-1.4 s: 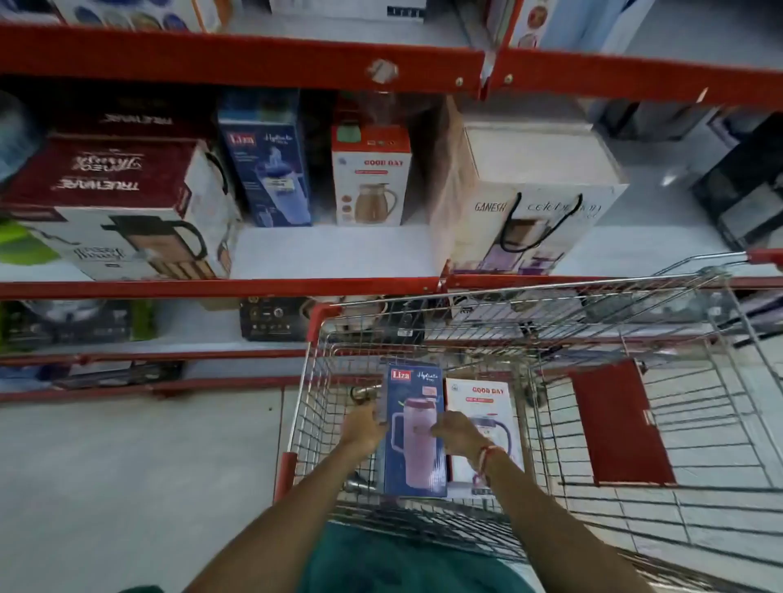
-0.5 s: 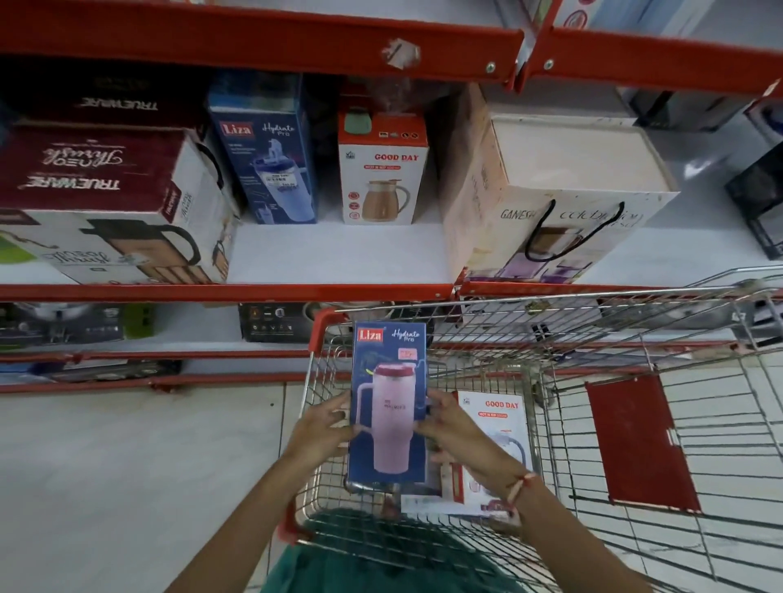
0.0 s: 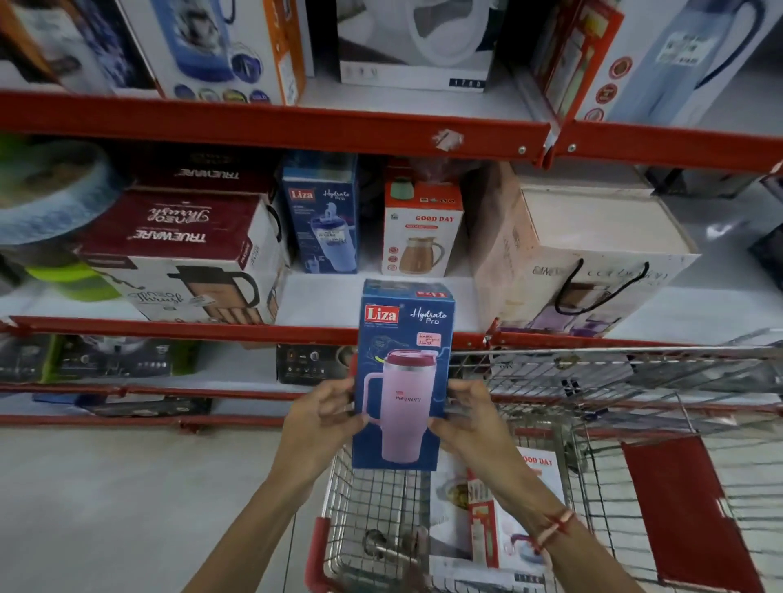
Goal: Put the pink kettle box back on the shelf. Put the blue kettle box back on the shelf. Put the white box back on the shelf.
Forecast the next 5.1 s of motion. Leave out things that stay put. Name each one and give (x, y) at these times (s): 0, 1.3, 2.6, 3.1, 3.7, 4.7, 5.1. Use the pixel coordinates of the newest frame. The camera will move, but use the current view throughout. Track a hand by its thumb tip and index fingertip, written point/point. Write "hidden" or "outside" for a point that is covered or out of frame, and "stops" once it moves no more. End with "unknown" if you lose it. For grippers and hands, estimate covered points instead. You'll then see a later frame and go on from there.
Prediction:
blue Liza box with pink kettle picture: (403, 377) (319, 258) (312, 256) stops
Good Day box with blue kettle picture: (519, 511) hidden (462, 486) (440, 436) (429, 268) stops
white Rishabh casserole box: (460, 520) (460, 520) (460, 520) (460, 520) (460, 520) (460, 520) (489, 497)
left hand: (371, 418)/(364, 380) (299, 316)/(287, 300) (434, 513)/(421, 495) (405, 484)/(388, 456) (395, 309)/(382, 268) (390, 351)/(382, 318) (418, 461)/(416, 441)
right hand: (425, 418)/(441, 386) (356, 314)/(352, 305) (484, 517)/(498, 493) (475, 473)/(487, 440) (456, 315)/(474, 297) (466, 352)/(467, 319) (501, 496)/(510, 468)

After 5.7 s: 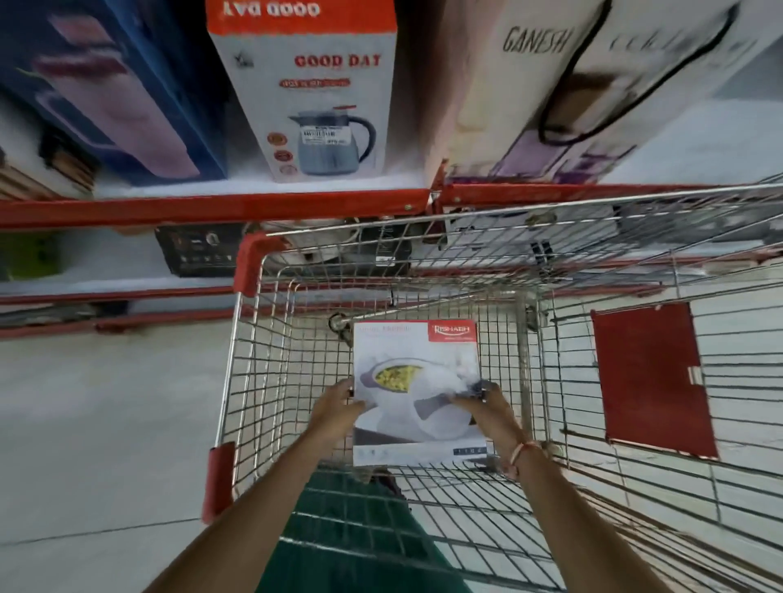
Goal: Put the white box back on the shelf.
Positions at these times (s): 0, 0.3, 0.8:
white Rishabh casserole box: (417, 391) (391, 376) (305, 320)
left hand: (378, 404)/(362, 383) (317, 394)/(308, 358) (153, 370)/(110, 270)
right hand: (444, 399)/(461, 392) (458, 400)/(470, 362) (460, 353)/(492, 267)

